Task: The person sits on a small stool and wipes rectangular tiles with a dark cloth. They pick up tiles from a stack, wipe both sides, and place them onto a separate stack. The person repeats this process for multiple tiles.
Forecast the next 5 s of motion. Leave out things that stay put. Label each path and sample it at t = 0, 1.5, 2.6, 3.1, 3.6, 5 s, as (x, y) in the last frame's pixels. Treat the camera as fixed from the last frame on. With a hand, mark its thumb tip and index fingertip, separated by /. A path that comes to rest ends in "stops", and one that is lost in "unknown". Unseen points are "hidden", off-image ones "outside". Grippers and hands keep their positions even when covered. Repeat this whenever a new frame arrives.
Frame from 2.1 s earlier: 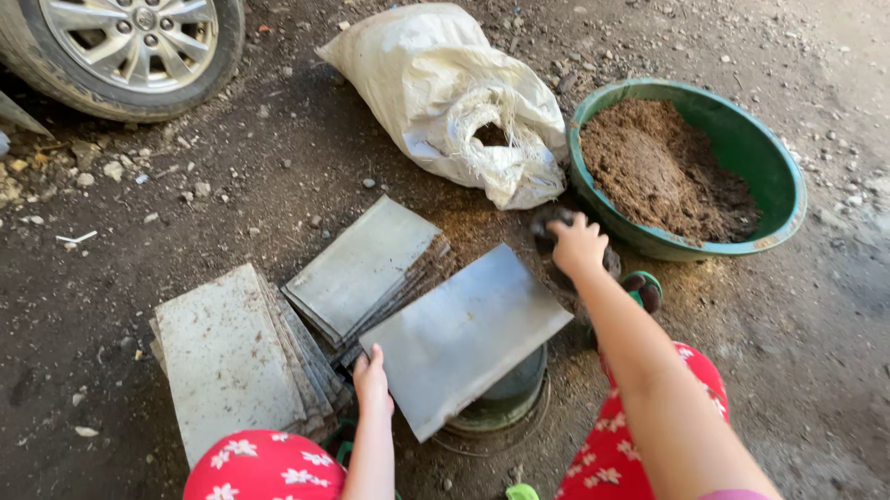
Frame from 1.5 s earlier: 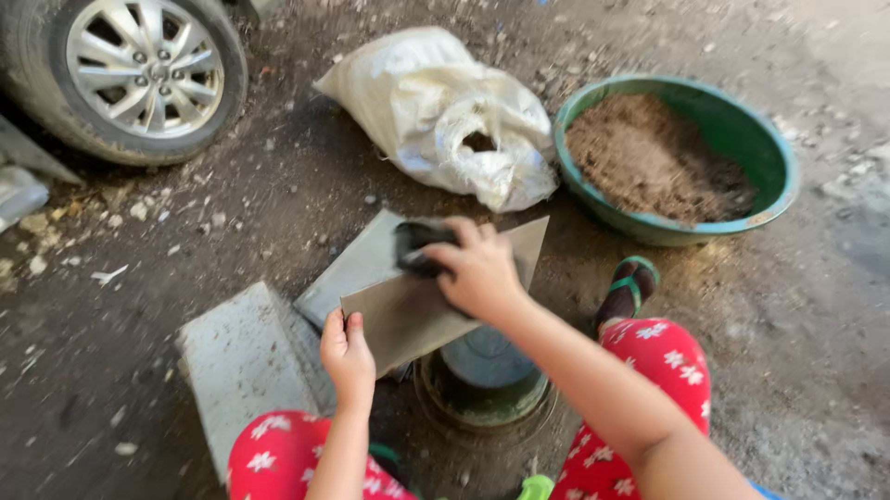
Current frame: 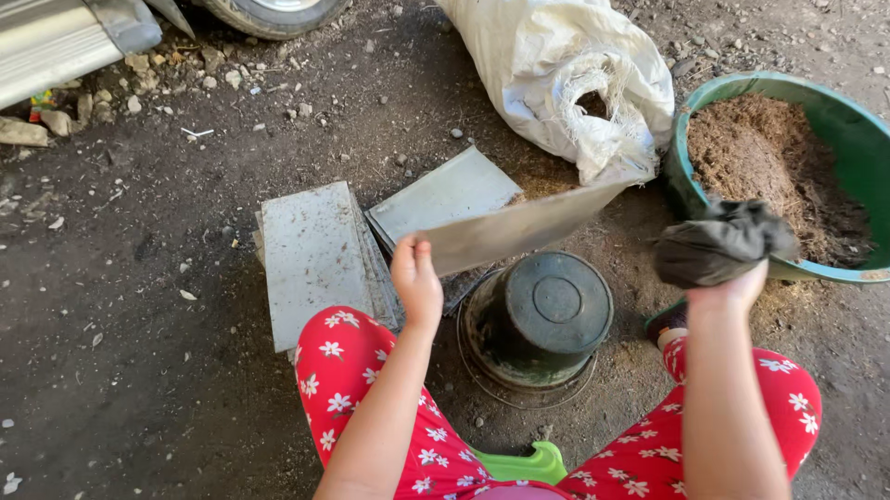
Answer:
gray rectangular tile: (515, 231) (518, 317) (521, 314) (535, 298) (524, 305) (528, 321)
dark cloth: (720, 243) (589, 252) (613, 230) (694, 215) (699, 216) (556, 258)
left hand: (424, 240)/(426, 237) (472, 344)/(465, 339) (445, 331)/(449, 326) (519, 379)/(513, 382) (562, 270)/(566, 232) (437, 316)/(426, 324)
right hand: (749, 230)/(728, 211) (587, 286)/(568, 265) (588, 224)/(584, 218) (699, 209)/(700, 176) (711, 210)/(720, 175) (541, 267)/(524, 255)

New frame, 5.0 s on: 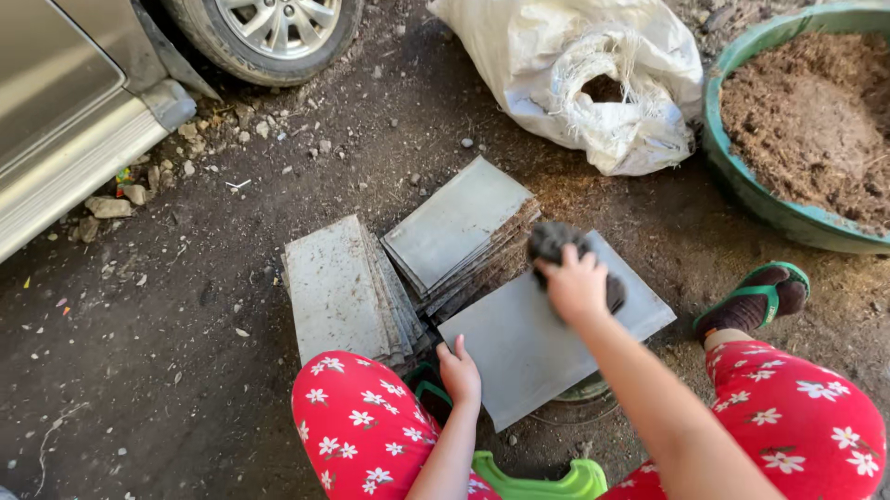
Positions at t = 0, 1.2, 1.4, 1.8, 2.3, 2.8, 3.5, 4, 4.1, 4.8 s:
gray rectangular tile: (553, 331) (540, 325) (543, 324) (551, 313) (540, 295) (524, 286) (469, 206) (540, 233) (594, 255) outside
dark cloth: (570, 264) (698, 283) (708, 256) (501, 327) (518, 221) (691, 255) (517, 361) (585, 366) stops
left hand: (458, 334)/(451, 342) (444, 329)/(441, 336) (428, 330)/(439, 332) (452, 328)/(455, 323) (459, 317)/(458, 305) (432, 317)/(436, 326) (412, 302)/(416, 296) (455, 306)/(466, 294) (470, 312)/(497, 295) (436, 304)/(444, 292)
right hand: (554, 275)/(536, 264) (685, 276)/(678, 251) (690, 262)/(682, 234) (513, 346)/(487, 332) (564, 267)/(529, 242) (699, 225)/(696, 198) (536, 313)/(529, 290) (571, 292)/(577, 270) (612, 313)/(610, 298) outside

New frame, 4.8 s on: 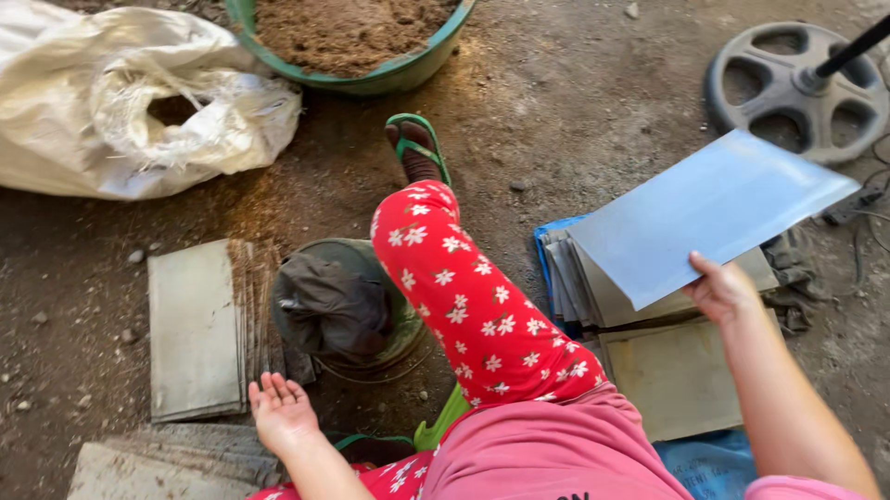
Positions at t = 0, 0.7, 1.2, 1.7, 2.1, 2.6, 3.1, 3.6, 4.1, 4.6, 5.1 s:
gray rectangular tile: (706, 215) (678, 263) (588, 317) hidden hidden hidden hidden hidden hidden hidden hidden
gray rectangular tile: (193, 329) (193, 329) (193, 329) (193, 329) (193, 324) (194, 314) (178, 313) outside (80, 356) (225, 329) (340, 288)
dark cloth: (330, 306) (330, 306) (330, 306) (313, 309) (311, 312) (312, 308) (310, 312) (305, 313) (307, 308) (291, 230) (294, 359)
left hand: (253, 398)/(249, 382) (259, 413)/(256, 397) (151, 421)/(148, 416) (214, 414)/(218, 409) (251, 382)/(227, 403) (257, 348)/(253, 370) (205, 360)/(204, 367) outside (101, 403)/(96, 402) (245, 431)/(248, 424) (353, 391)/(355, 390)
right hand: (688, 247)/(686, 231) (655, 300)/(661, 314) (468, 198)/(457, 181) (335, 312)/(308, 302) (337, 312)/(313, 304) (334, 312)/(310, 304) (333, 314)/(309, 306) (321, 316)/(300, 307) (314, 319)/(292, 297) (288, 205)/(263, 191) (324, 369)/(291, 375)

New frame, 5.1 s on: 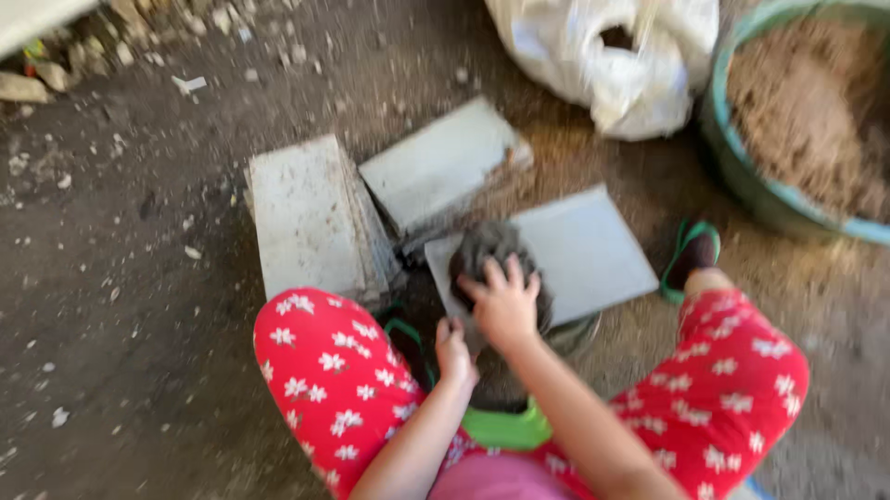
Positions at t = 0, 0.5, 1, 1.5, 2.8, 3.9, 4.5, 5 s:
gray rectangular tile: (549, 267) (550, 265) (555, 264) (543, 272) (555, 261) (565, 307) (545, 262) (541, 256)
dark cloth: (496, 274) (663, 197) (491, 255) (649, 183) (704, 137) (514, 234) (582, 176) (565, 227)
left hand: (460, 320)/(460, 321) (477, 321)/(482, 319) (457, 294)/(459, 292) (453, 302)/(458, 299) (615, 96)/(642, 110) (458, 230)/(454, 235) (448, 255)/(442, 265) (438, 262)/(439, 270)
right hand: (485, 296)/(468, 270) (639, 200)/(623, 182) (476, 275)/(457, 253) (618, 174)/(610, 165) (681, 140)/(672, 101) (485, 252)/(467, 228) (563, 192)/(549, 169) (535, 237)/(525, 213)

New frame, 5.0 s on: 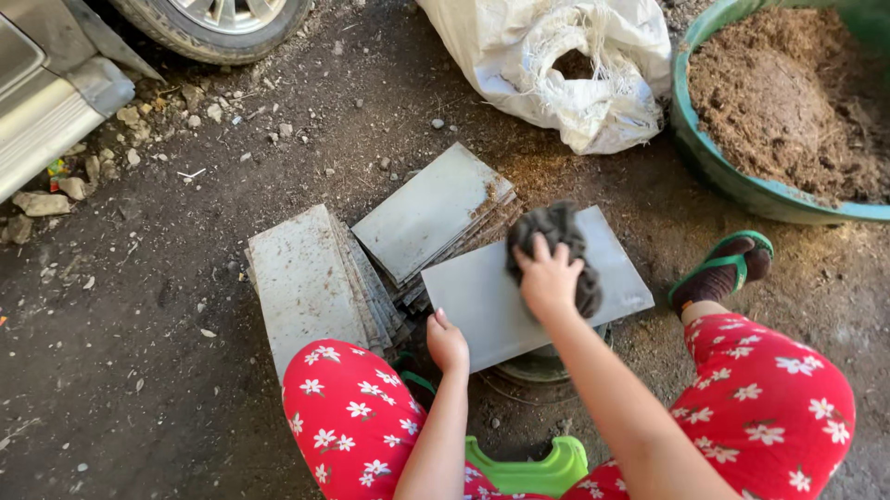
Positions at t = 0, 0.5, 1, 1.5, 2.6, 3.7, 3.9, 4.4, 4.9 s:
gray rectangular tile: (535, 289) (530, 291) (517, 290) (515, 290) (545, 264) (537, 308) (547, 301) (534, 302) (541, 295)
dark cloth: (553, 257) (665, 213) (522, 293) (647, 265) (706, 206) (614, 236) (489, 313) (650, 252) (485, 289)
left hand: (439, 308)/(442, 315) (434, 313)/(439, 320) (424, 317)/(429, 323) (420, 310)/(419, 316) (431, 282)/(431, 278) (443, 315)/(451, 315) (448, 317)/(457, 315) (450, 323)/(457, 323) (439, 310)/(444, 313)
right hand: (527, 270)/(513, 248) (629, 210)/(615, 192) (504, 319)/(486, 291) (634, 251)/(624, 228) (699, 197)/(684, 176) (613, 242)/(587, 221) (486, 329)/(464, 312) (628, 245)/(615, 221) (471, 310)/(455, 292)

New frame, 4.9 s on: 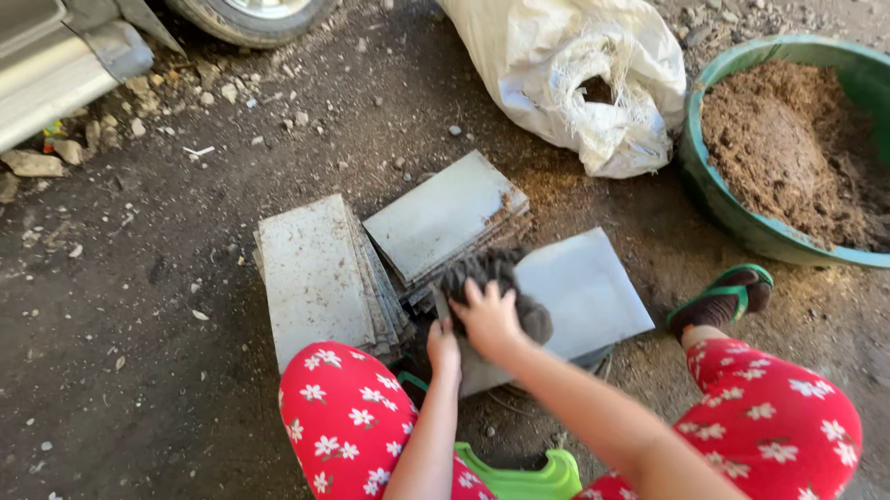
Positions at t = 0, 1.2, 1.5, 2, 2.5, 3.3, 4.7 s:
gray rectangular tile: (549, 306) (531, 293) (524, 298) (516, 271) (541, 306) (522, 313) (537, 297)
dark cloth: (494, 294) (673, 248) (672, 250) (594, 259) (486, 306) (620, 235) (499, 296)
left hand: (443, 313)/(446, 316) (472, 297)/(474, 291) (470, 228)/(451, 209) (466, 297)/(454, 292) (440, 341)/(440, 344) (430, 321)/(431, 329) (441, 309)/(442, 306)
right hand: (478, 314)/(464, 295) (707, 218)/(693, 204) (712, 222)/(695, 215) (593, 238)/(570, 217) (467, 336)/(449, 314) (598, 255)/(583, 241) (483, 316)/(462, 295)

